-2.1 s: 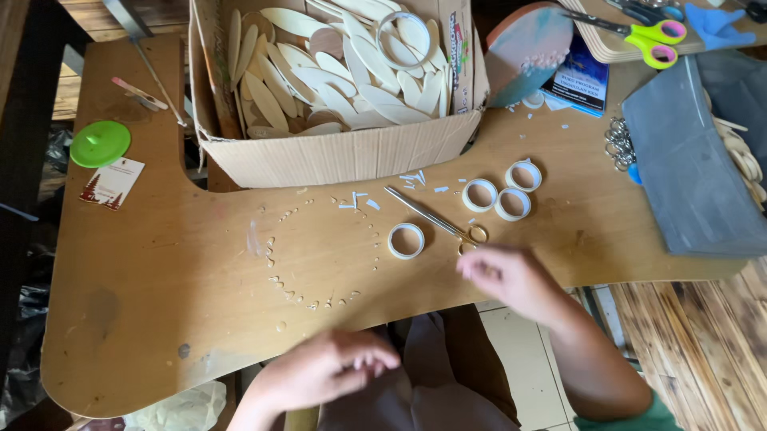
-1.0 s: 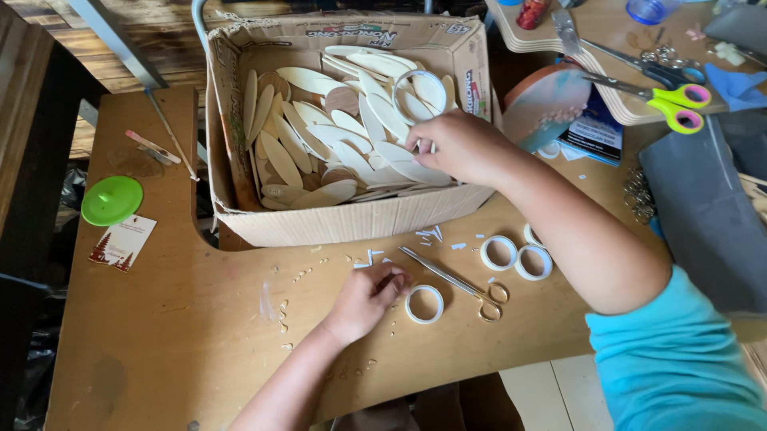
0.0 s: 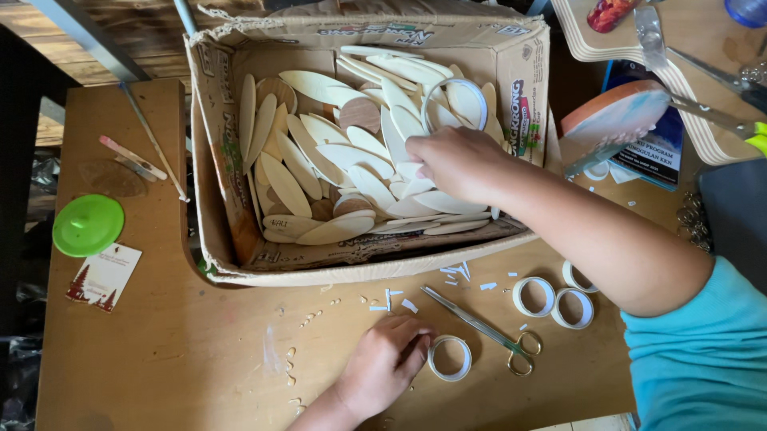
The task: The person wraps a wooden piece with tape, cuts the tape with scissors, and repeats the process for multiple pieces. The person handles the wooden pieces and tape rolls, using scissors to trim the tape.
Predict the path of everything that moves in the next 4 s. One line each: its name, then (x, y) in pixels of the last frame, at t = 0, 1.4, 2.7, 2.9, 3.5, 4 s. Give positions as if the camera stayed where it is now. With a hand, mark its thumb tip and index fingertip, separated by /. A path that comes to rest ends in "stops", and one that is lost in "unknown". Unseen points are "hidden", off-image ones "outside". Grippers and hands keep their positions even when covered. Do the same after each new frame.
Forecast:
pale leaf-shaped wooden piece: (416, 175) (375, 267) (387, 286) (377, 290) stops
left hand: (428, 338)/(434, 341) (380, 241)/(385, 244) (378, 264)/(395, 255) (368, 260)/(386, 254) (376, 265)/(391, 261) (374, 261)/(388, 263)
right hand: (426, 175)/(429, 170) (384, 283)/(382, 288) (400, 295)/(396, 295) (453, 258)/(449, 245) (502, 276)/(499, 259) (484, 271)/(479, 270)

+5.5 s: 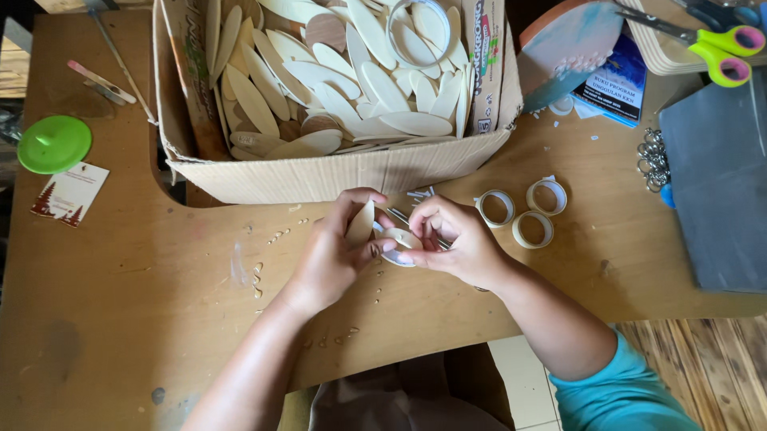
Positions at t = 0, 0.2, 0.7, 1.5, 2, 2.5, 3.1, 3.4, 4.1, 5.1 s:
small roll of cream masking tape: (400, 247) (399, 240) (391, 263) (389, 244) (395, 246) (387, 240) (389, 235) (390, 230) (398, 241) (396, 235)
left hand: (393, 245)/(384, 199) (399, 253)/(386, 206) (400, 249)/(390, 205) (400, 228)/(386, 196) (398, 223)/(380, 200) (386, 217)/(371, 201) (387, 225)/(384, 207) (394, 235)/(395, 219) (407, 249)/(407, 230) (405, 246)/(404, 227)
right hand: (404, 253)/(415, 234) (406, 251)/(412, 232) (415, 248)/(409, 236) (407, 222)/(402, 226) (417, 225)/(410, 229) (425, 211)/(411, 207) (403, 246)/(407, 244) (415, 241)/(410, 232) (413, 244)/(418, 254) (416, 236)/(414, 251)

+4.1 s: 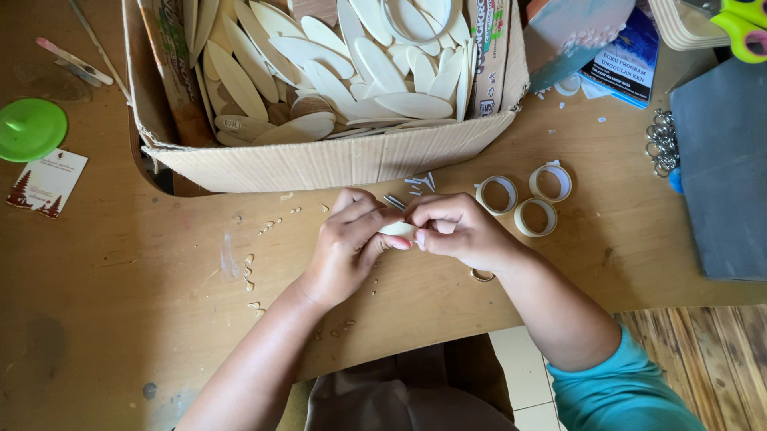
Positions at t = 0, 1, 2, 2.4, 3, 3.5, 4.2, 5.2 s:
left hand: (406, 241)/(407, 220) (404, 237)/(403, 217) (396, 231)/(398, 212) (388, 208)/(400, 209) (391, 199)/(403, 207) (386, 193)/(400, 209) (391, 193)/(402, 209) (416, 239)/(399, 214)
right hand: (413, 234)/(418, 245) (417, 226)/(414, 241) (418, 223)/(405, 227) (408, 227)/(401, 213) (403, 204)/(400, 210) (418, 198)/(412, 201) (403, 195)/(402, 201) (414, 204)/(413, 211)

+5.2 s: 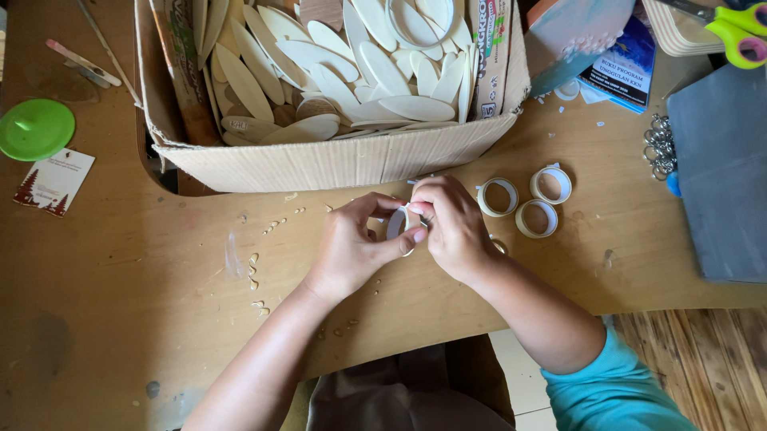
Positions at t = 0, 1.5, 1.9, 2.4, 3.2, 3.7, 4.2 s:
small roll of cream masking tape: (401, 229) (390, 216) (388, 214) (391, 216) (396, 228) (393, 225) (393, 234)
left hand: (418, 237)/(401, 213) (417, 230)/(401, 189) (415, 228)/(400, 188) (418, 228)/(401, 187) (419, 228)/(395, 213) (419, 229)/(398, 207) (418, 236)/(407, 208)
right hand: (416, 203)/(415, 210) (412, 208)/(429, 168) (409, 207)/(405, 199) (411, 205)/(411, 205) (420, 201)/(415, 209) (422, 197)/(418, 202) (418, 198)/(418, 196)

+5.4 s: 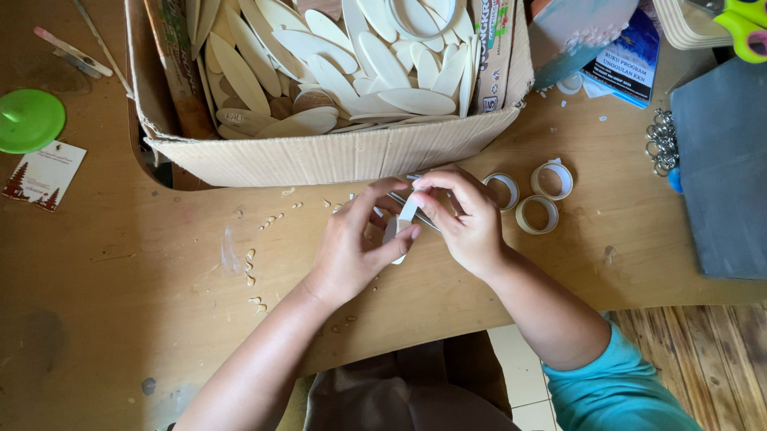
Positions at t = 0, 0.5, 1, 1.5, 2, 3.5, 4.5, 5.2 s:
pale leaf-shaped wooden piece: hidden hidden hidden hidden hidden (375, 199) (374, 209) (396, 222)
small roll of cream masking tape: (397, 241) (397, 247) (386, 249) (388, 252) (390, 245) (434, 258) (425, 241) (408, 243)
left hand: (418, 229)/(407, 187) (418, 237)/(414, 198) (401, 216)/(408, 219) (404, 217)/(409, 221) (404, 208)/(409, 214) (371, 178)/(362, 155) (353, 181)/(369, 172) (386, 215)/(395, 184)
right hand: (418, 193)/(418, 186) (418, 192)/(420, 185) (417, 193)/(419, 178) (417, 184)/(412, 197) (410, 196)/(410, 190) (398, 236)/(395, 235) (413, 216)/(411, 213) (399, 208)/(395, 201)

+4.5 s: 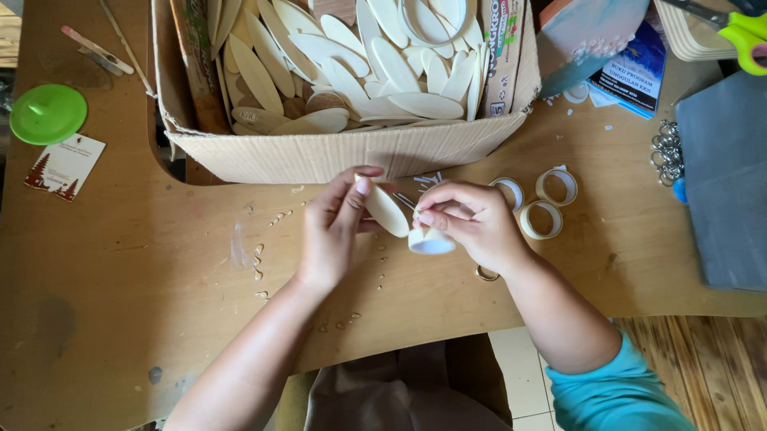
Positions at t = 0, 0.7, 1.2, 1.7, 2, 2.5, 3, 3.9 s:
pale leaf-shaped wooden piece: (382, 207) (403, 221) (404, 225) stops
small roll of cream masking tape: (431, 241) (415, 242) (413, 248) (415, 251) (416, 253) (417, 256) stops
left hand: (363, 179)/(379, 171) (394, 215)/(403, 184) (393, 220)/(402, 187) (398, 224)/(408, 194) (394, 226)/(405, 196) stops
right hand: (420, 216)/(418, 212) (407, 207)/(403, 200) (412, 213)/(418, 189) (412, 216)/(418, 189) (412, 218)/(417, 193) (413, 220)/(416, 198) stops

